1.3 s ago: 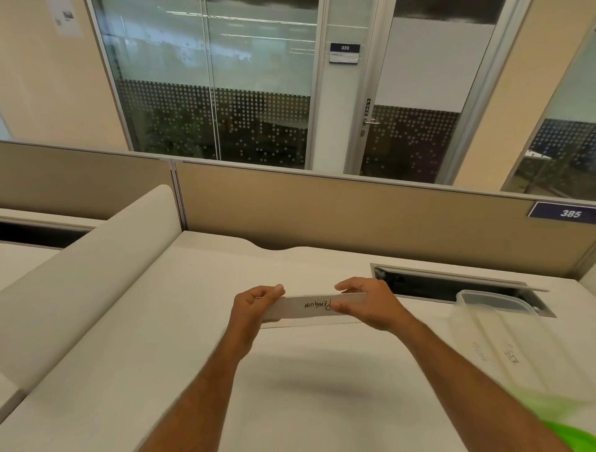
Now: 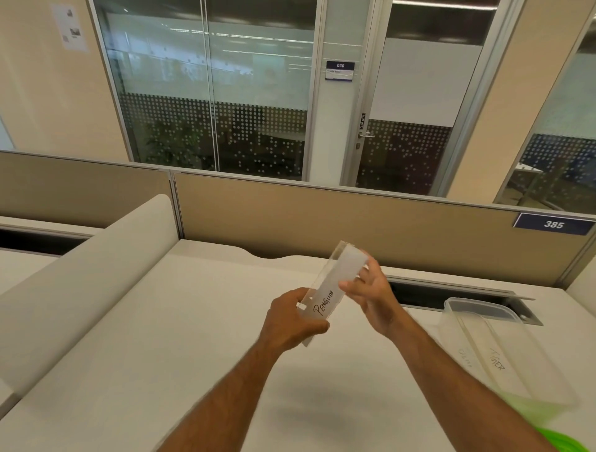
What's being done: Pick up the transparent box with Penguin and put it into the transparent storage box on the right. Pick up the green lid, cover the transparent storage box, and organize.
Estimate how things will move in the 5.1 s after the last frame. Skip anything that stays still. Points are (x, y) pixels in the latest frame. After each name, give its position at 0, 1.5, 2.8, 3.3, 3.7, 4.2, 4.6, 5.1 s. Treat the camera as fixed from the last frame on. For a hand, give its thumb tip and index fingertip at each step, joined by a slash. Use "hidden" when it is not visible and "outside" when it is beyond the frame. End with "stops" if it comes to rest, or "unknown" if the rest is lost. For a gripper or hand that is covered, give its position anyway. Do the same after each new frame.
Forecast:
small transparent box labeled Penguin: (330, 293) (342, 303) (499, 342) (498, 355) (497, 357) stops
green plastic lid: (562, 442) (562, 442) (562, 442) (562, 442) (562, 442) (562, 442) (562, 442) outside
left hand: (328, 325)/(316, 293) (326, 319)/(315, 279) (341, 371)/(312, 333) (341, 369)/(313, 331) (341, 369)/(313, 330) (353, 375)/(327, 340) (423, 412)/(389, 371) (486, 449)/(445, 424)
right hand: (337, 287)/(352, 253) (358, 328)/(351, 287) (486, 355)/(515, 355) (484, 366)/(514, 366) (483, 364)/(513, 366) (499, 343)/(524, 345) (556, 398)/(590, 407) outside

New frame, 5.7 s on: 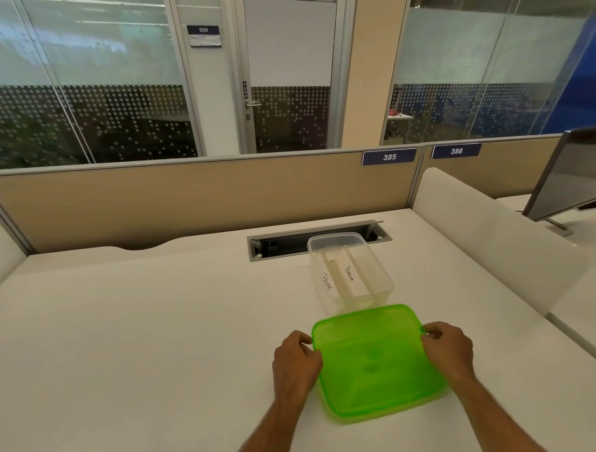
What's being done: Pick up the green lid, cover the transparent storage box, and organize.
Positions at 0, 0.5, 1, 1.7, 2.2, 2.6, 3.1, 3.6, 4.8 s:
green plastic lid: (376, 360) (358, 293) (351, 266) (352, 292) (334, 259) (327, 254) (350, 292) (355, 269) (356, 281)
left hand: (315, 351)/(313, 341) (291, 288)/(288, 287) (275, 281)/(279, 265) (305, 282)/(312, 278) (310, 266)/(300, 261) (324, 262)/(310, 262) (305, 260)/(308, 267) (329, 267)/(320, 258) (331, 267)/(315, 270)
right hand: (425, 339)/(422, 330) (413, 286)/(416, 278) (409, 268)/(404, 255) (392, 254)/(389, 245) (359, 260)/(356, 257) (357, 265)/(358, 251) (378, 247)/(376, 248) (366, 249)/(373, 239) (356, 251)/(366, 250)

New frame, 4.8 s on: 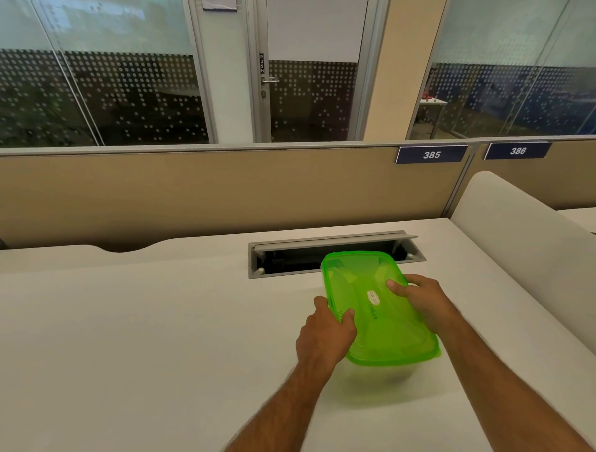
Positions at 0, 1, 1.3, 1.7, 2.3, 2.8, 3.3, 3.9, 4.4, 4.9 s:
green plastic lid: (376, 305) (376, 308) (377, 310) (376, 312) (376, 312) (376, 308) (374, 308) (375, 308) (375, 308) (367, 314)
left hand: (351, 309)/(329, 306) (324, 250)/(323, 270) (325, 253)/(321, 269) (324, 253)/(322, 269) (323, 255)/(320, 268) (326, 262)/(319, 281) (359, 336)/(335, 339) (362, 350)/(339, 348) (363, 347)/(337, 349) (314, 388)/(289, 362)
right hand: (384, 283)/(396, 279) (380, 247)/(381, 261) (376, 250)/(388, 260) (376, 252)/(385, 264) (376, 251)/(381, 264) (386, 254)/(391, 272) (420, 341)/(417, 339) (420, 340)/(424, 346) (419, 339)/(425, 344) (398, 322)/(415, 308)

